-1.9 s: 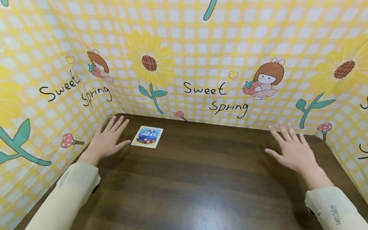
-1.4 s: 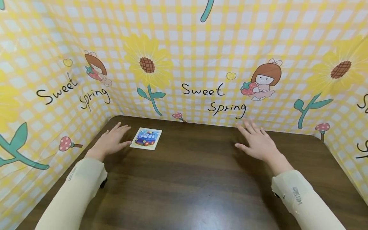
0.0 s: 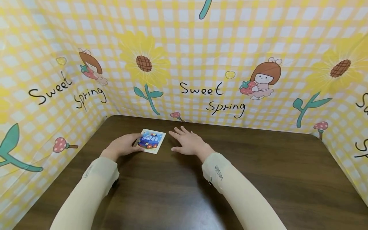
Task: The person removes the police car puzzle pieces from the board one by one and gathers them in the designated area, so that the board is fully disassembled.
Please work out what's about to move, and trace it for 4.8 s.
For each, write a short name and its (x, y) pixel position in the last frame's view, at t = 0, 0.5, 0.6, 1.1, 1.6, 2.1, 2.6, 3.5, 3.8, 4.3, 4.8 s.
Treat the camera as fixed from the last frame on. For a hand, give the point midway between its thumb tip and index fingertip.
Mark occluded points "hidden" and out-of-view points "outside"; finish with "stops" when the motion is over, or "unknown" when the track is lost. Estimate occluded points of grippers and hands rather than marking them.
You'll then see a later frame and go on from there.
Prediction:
police car puzzle board: (151, 141) (155, 144) (156, 145) (161, 148) (165, 150) (172, 151) (179, 153) (192, 161) (197, 165) (203, 173) (208, 181)
blue and yellow corner puzzle piece: (147, 134) (151, 136) (152, 137) (156, 139) (160, 142) (166, 143) (173, 145) (186, 153) (189, 156) (195, 164) (199, 170)
puzzle piece with red siren light: (153, 135) (158, 138) (159, 138) (163, 140) (167, 143) (173, 144) (180, 146) (193, 153) (197, 157) (203, 164) (207, 171)
light blue corner puzzle piece: (160, 136) (164, 139) (165, 140) (170, 142) (174, 144) (180, 144) (187, 147) (200, 154) (205, 157) (212, 165) (217, 172)
puzzle piece with car's front: hidden hidden hidden hidden hidden hidden hidden hidden hidden (194, 173) (199, 179)
left hand: (139, 141) (143, 144) (144, 145) (148, 148) (151, 151) (157, 151) (165, 151) (176, 159) (180, 163) (187, 172) (190, 179)

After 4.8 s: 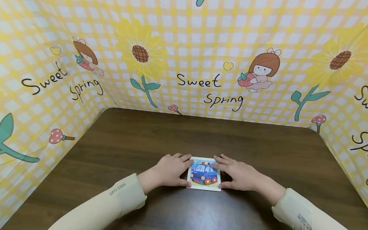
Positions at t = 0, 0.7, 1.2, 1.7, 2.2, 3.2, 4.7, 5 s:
blue and yellow corner puzzle piece: (196, 163) (196, 165) (196, 165) (196, 165) (196, 165) (196, 165) (203, 162) (209, 161)
right hand: (207, 174) (207, 167) (193, 165) (191, 166) (191, 166) (192, 163) (197, 158) (204, 156)

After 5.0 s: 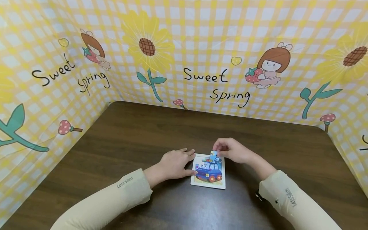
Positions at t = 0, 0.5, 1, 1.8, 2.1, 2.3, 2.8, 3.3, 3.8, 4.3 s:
blue and yellow corner puzzle piece: (214, 157) (231, 152) (240, 157) stops
right hand: (209, 152) (226, 148) (233, 153) (234, 150) (222, 150) (214, 151) (201, 158) (199, 162) stops

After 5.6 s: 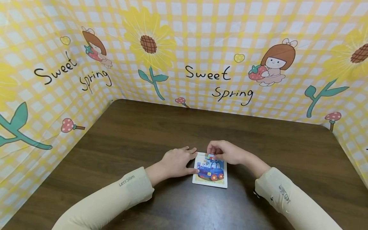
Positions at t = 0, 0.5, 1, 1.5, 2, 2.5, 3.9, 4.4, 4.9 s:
puzzle piece with red siren light: (212, 158) (214, 157) (223, 157) (233, 155) (246, 154) (259, 156) stops
right hand: (204, 155) (207, 154) (214, 154) (225, 152) (237, 152) (249, 152) (234, 148) (214, 154) (210, 163)

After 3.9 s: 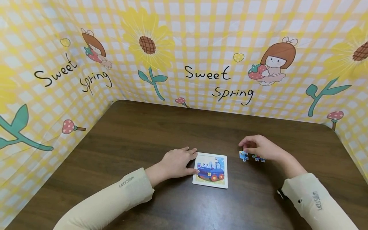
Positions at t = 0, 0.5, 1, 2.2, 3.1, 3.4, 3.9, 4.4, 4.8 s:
light blue corner puzzle piece: (220, 161) (220, 161) (220, 161) (220, 161) (221, 160) (224, 158) (234, 155) (244, 154) (258, 154)
right hand: (234, 148) (214, 155) (210, 163) (211, 159) (212, 156) (215, 154) (225, 151) (236, 151) (249, 150)

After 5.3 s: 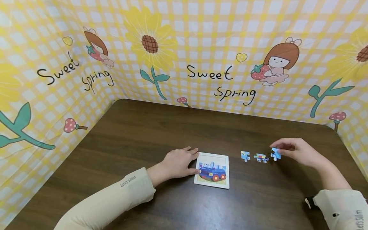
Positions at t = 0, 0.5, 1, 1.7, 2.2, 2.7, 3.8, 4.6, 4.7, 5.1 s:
right hand: (266, 149) (271, 151) (270, 153) (264, 150) (241, 147) (218, 149) (201, 165) stops

